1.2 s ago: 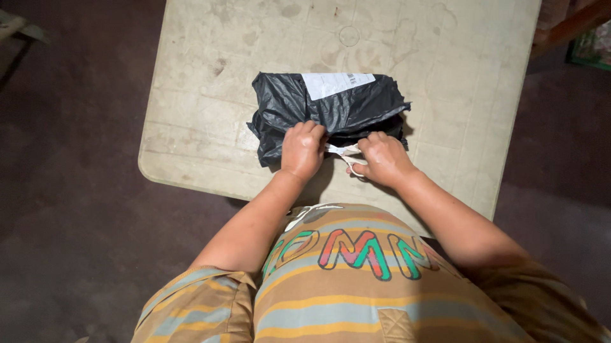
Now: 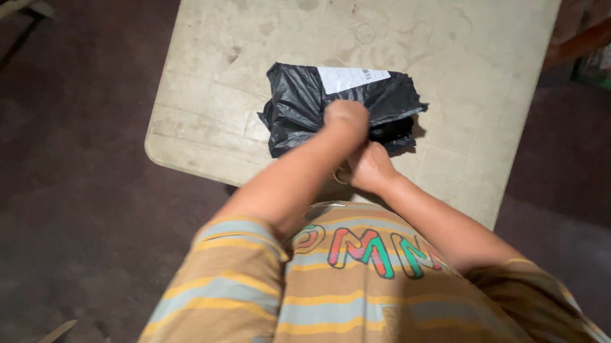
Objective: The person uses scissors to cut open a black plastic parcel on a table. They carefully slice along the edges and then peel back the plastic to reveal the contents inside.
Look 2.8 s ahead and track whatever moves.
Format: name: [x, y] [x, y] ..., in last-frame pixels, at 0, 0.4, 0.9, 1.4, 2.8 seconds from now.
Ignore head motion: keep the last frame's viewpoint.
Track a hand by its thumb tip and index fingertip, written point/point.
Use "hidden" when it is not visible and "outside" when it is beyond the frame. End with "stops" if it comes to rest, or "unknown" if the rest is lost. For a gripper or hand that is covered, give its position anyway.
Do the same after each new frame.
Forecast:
white-handled scissors: [342, 171] [336, 159] [334, 158] [330, 164] [337, 169]
left hand: [354, 133]/[353, 126] [384, 126]/[377, 112] [383, 124]/[380, 117] [379, 144]/[369, 128] [344, 147]/[360, 80]
right hand: [339, 174]/[344, 151] [349, 167]/[350, 158] [346, 166]/[354, 165] [351, 176]/[350, 156] [344, 190]/[355, 166]

